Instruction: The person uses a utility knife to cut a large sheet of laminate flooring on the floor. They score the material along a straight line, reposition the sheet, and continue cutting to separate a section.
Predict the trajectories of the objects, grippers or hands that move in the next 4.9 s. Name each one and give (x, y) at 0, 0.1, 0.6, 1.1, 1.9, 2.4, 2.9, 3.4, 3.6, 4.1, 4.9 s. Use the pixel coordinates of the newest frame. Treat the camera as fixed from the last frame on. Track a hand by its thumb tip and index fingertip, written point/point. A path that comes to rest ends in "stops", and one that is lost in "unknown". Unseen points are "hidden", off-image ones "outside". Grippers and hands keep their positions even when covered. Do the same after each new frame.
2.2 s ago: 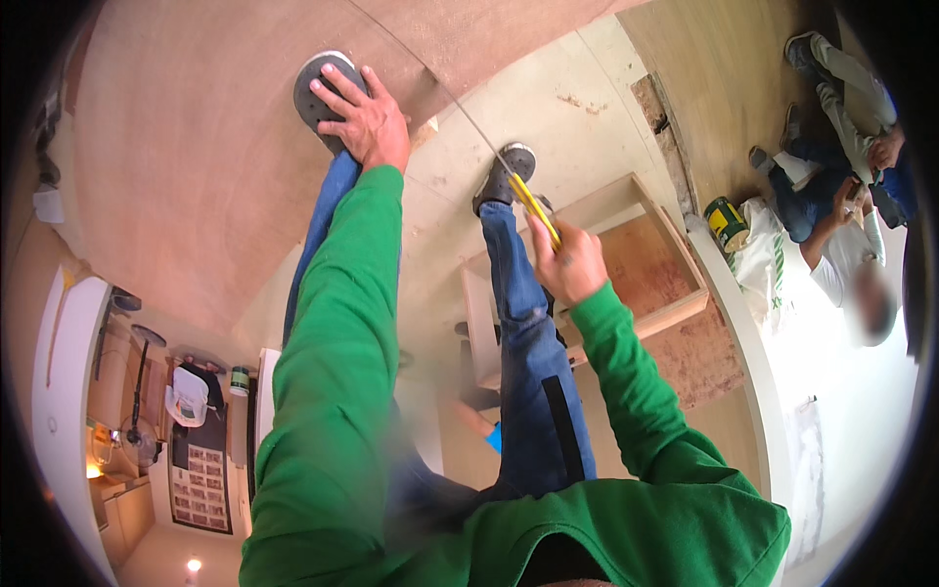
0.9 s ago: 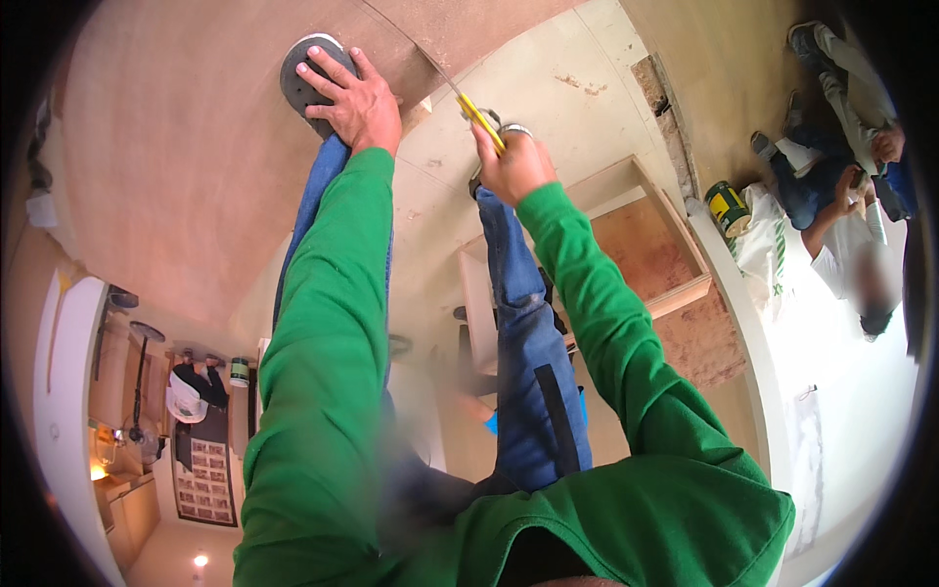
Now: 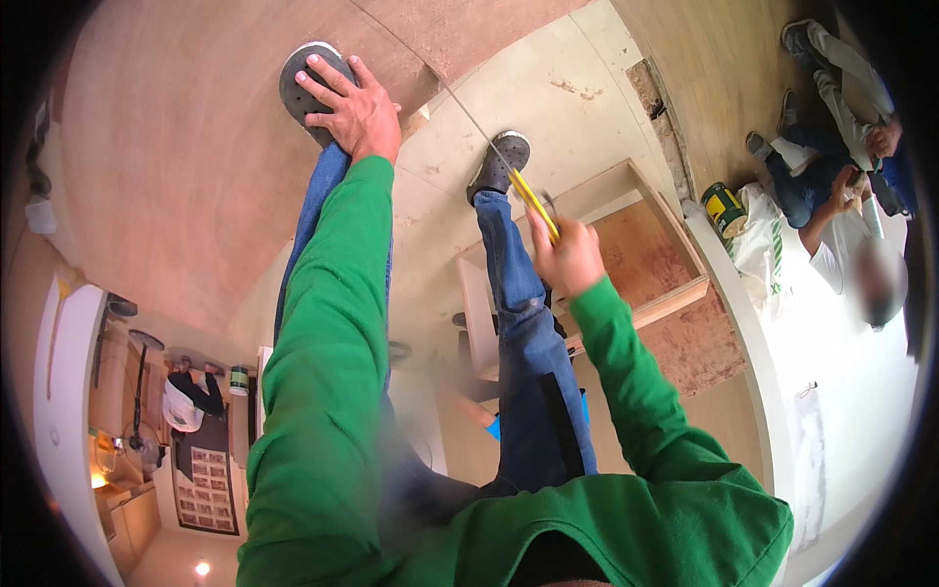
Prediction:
yellow-handled hand saw: (514, 173) (483, 119) (476, 118) (477, 123) (565, 201) (595, 232) (614, 226) (588, 248) (547, 233) (416, 188) (349, 75)
large tan plywood sheet: (191, 147) (191, 147) (191, 147) (191, 147) (191, 147) (191, 147) (199, 169) (200, 170) (180, 191) (181, 262) (189, 301)
left hand: (391, 103)/(355, 57) (390, 103)/(355, 58) (390, 104)/(355, 58) (391, 105)/(354, 60) (392, 106)/(356, 59) (380, 112)/(340, 82) (423, 131)/(426, 135) (400, 127)/(449, 110) (357, 163)/(394, 138) (320, 319)/(344, 305) (457, 295)/(509, 267)
right hand: (526, 210)/(543, 238) (500, 162)/(518, 192) (489, 152)/(510, 179) (489, 160)/(511, 187) (572, 244)/(572, 249) (602, 265)/(602, 283) (615, 249)/(618, 266) (595, 266)/(602, 291) (569, 260)/(581, 286) (444, 233)/(470, 241) (375, 146)/(404, 115)

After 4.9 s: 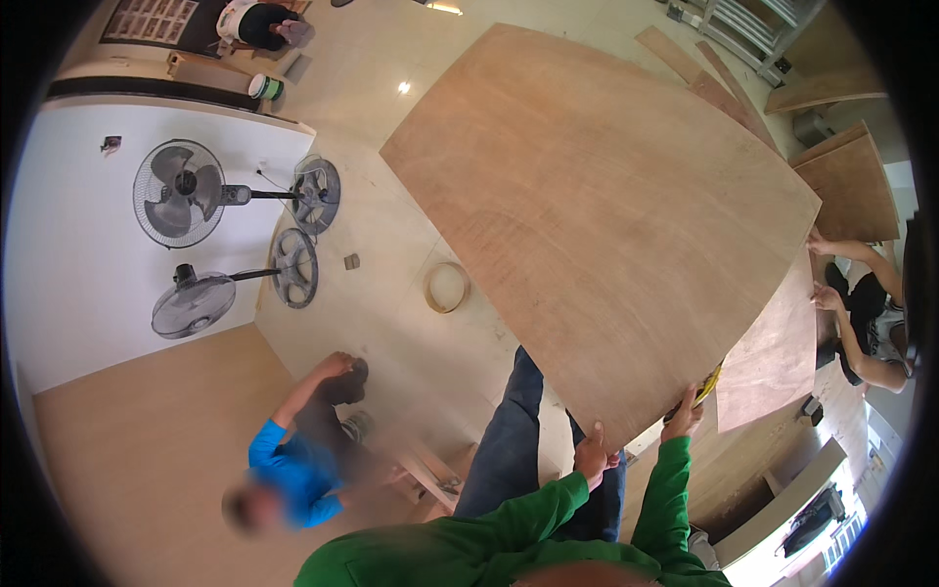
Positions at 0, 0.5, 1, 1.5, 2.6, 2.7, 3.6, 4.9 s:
yellow-handled hand saw: (712, 379) (683, 288) (574, 174) (651, 318) (635, 412) (636, 419) (652, 434) (639, 442)
large tan plywood sheet: (602, 213) (551, 151) (483, 111) (470, 117) (496, 108) stops
smaller pinkish plywood sheet: (775, 345) (775, 345) (775, 345) (775, 345) (775, 345) (775, 345) (734, 261) (696, 202)
left hand: (599, 421)/(612, 440) (557, 345)/(578, 367) (457, 228)/(471, 238) (470, 218)/(481, 226) (580, 265)/(571, 262) (597, 275)/(588, 270) (677, 270)/(681, 247) (682, 255)/(691, 230)
right hand: (691, 387)/(685, 387) (656, 294)/(660, 296) (545, 197)/(554, 209) (620, 345)/(624, 349) (607, 418)/(601, 424) (609, 424)/(603, 430) (631, 435)/(624, 435) (605, 454)/(609, 456)

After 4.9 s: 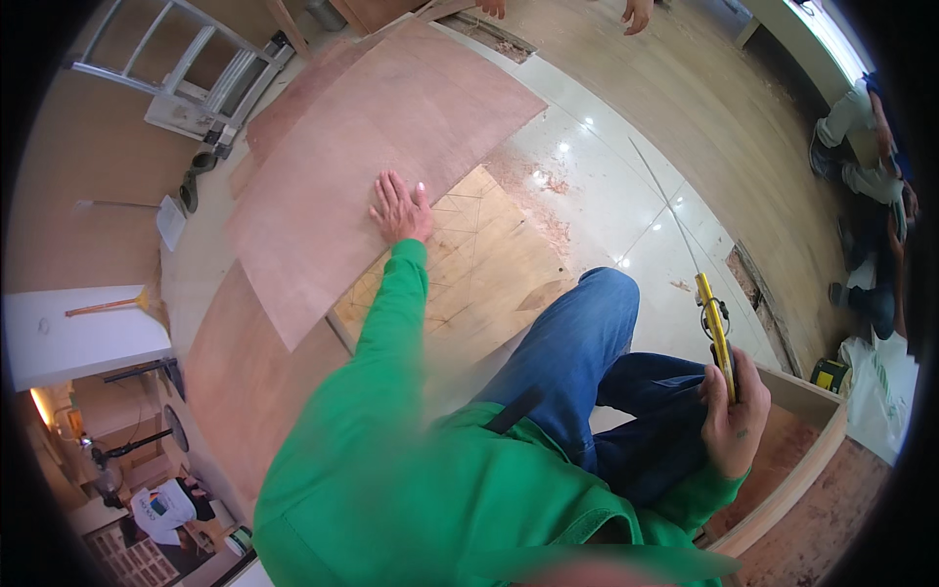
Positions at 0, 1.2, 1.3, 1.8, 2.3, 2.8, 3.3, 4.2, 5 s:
yellow-handled hand saw: (703, 282) (715, 292) (715, 290) (716, 303) (718, 308) (719, 313) (716, 344) (710, 341) (712, 337)
smaller pinkish plywood sheet: (367, 161) (360, 201) (359, 202) (362, 176) (412, 237) (419, 234) (419, 234) (419, 234) (436, 248)
left hand: (420, 185)/(388, 171) (315, 346)/(295, 345) (308, 353)/(306, 363) (294, 312)/(300, 304) (307, 383)/(318, 383) (421, 237)/(391, 222) (550, 153)/(526, 121) (579, 260)/(573, 227) (527, 295)/(498, 228)
right hand: (713, 366)/(720, 352) (725, 351)/(738, 346) (727, 349)/(740, 345) (722, 362)/(736, 357) (721, 364)/(738, 356) (719, 370)/(736, 365) (704, 418)/(729, 399) (703, 407)/(724, 396) (706, 398)/(727, 387)

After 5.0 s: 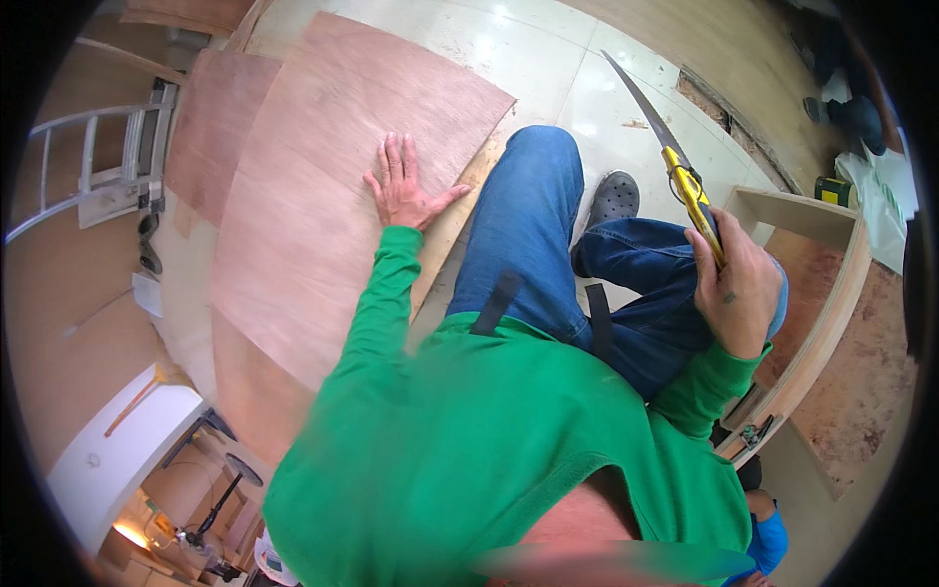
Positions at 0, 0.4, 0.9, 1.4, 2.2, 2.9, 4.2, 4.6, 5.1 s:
yellow-handled hand saw: (672, 158) (668, 160) (656, 197) (672, 213) (694, 109) (690, 114) hidden hidden hidden
smaller pinkish plywood sheet: (345, 183) (322, 169) (345, 170) (356, 141) stops
left hand: (467, 189)/(408, 137) (441, 130)/(383, 92) (440, 128)/(381, 92) (430, 128)/(380, 90) (432, 129)/(379, 93) (437, 129)/(381, 92) (472, 42)/(448, 34) (463, 39)/(448, 37) (464, 45)/(457, 44)
right hand: (692, 234)/(714, 214) (689, 236)/(711, 218) (681, 260)/(701, 248) (665, 253)/(690, 254) (690, 114)/(716, 115) (707, 124)/(714, 112) (663, 129)/(668, 113) (652, 114)/(657, 101) (676, 131)/(681, 124)

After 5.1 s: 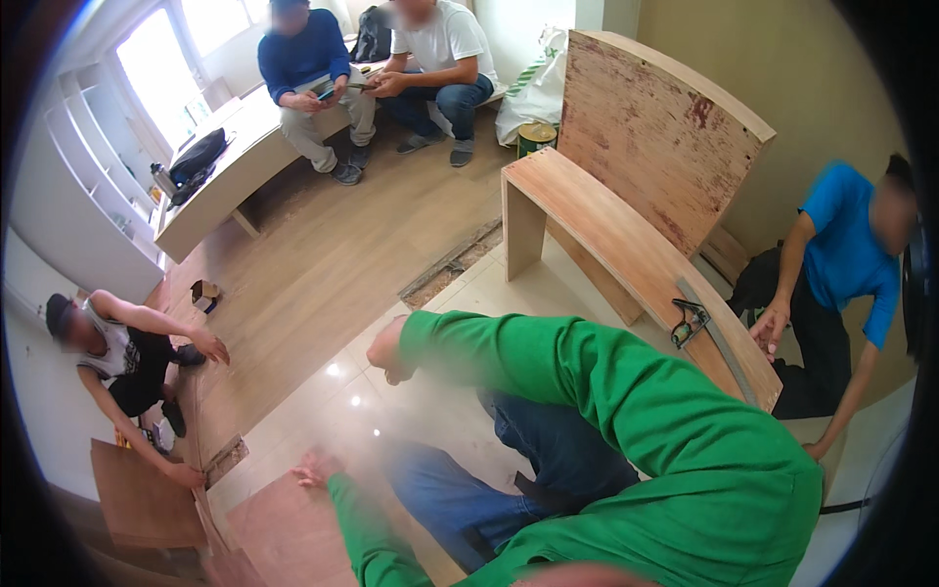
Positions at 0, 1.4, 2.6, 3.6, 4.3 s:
left hand: (320, 451)/(318, 453) (320, 515)/(302, 522) (328, 467)/(307, 461) (348, 474)/(334, 452) (360, 479)/(337, 453)
right hand: (400, 380)/(401, 368) (403, 356)/(397, 349) (401, 390)/(397, 377) (400, 381)/(395, 367) (400, 382)/(395, 368)

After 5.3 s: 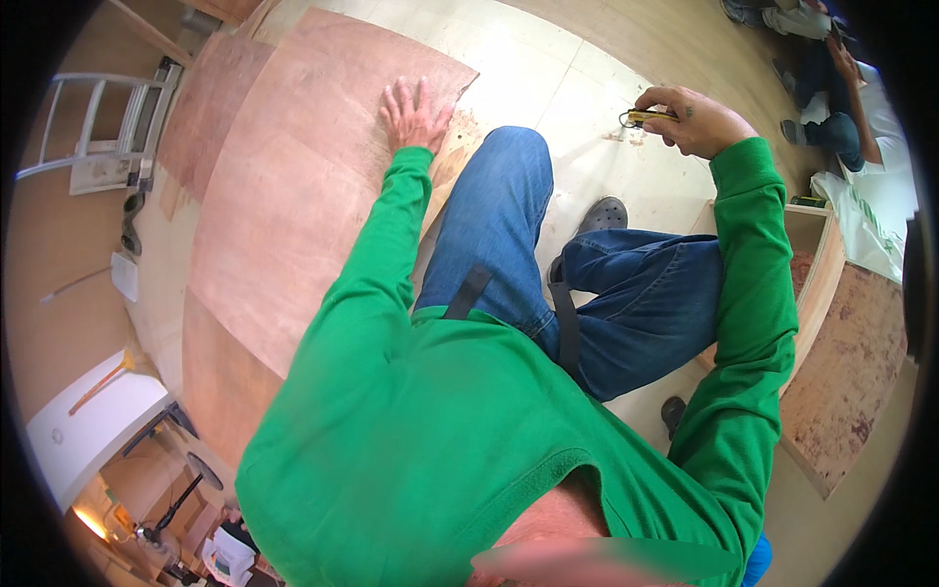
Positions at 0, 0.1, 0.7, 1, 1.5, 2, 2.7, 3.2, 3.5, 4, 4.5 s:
yellow-handled hand saw: (634, 117) (636, 115) (641, 120) (660, 91) outside (424, 5) (335, 20) (313, 30) (315, 29) (303, 29) (311, 29)
left hand: (450, 105)/(418, 78) (465, 92)/(439, 64) (402, 105)/(385, 87) (330, 99)/(308, 93) (309, 84)/(284, 83) (315, 84)/(288, 85) (323, 87)/(298, 87) (295, 52)/(256, 68) stops
right hand: (647, 122)/(648, 116) (649, 119)/(650, 114) (662, 125)/(660, 114) (683, 79)/(692, 76) outside/(557, 8) (432, 24)/(443, 30) (332, 27)/(356, 34) (308, 34)/(330, 42) (311, 28)/(329, 34) (297, 27)/(315, 31) (305, 26)/(321, 29)

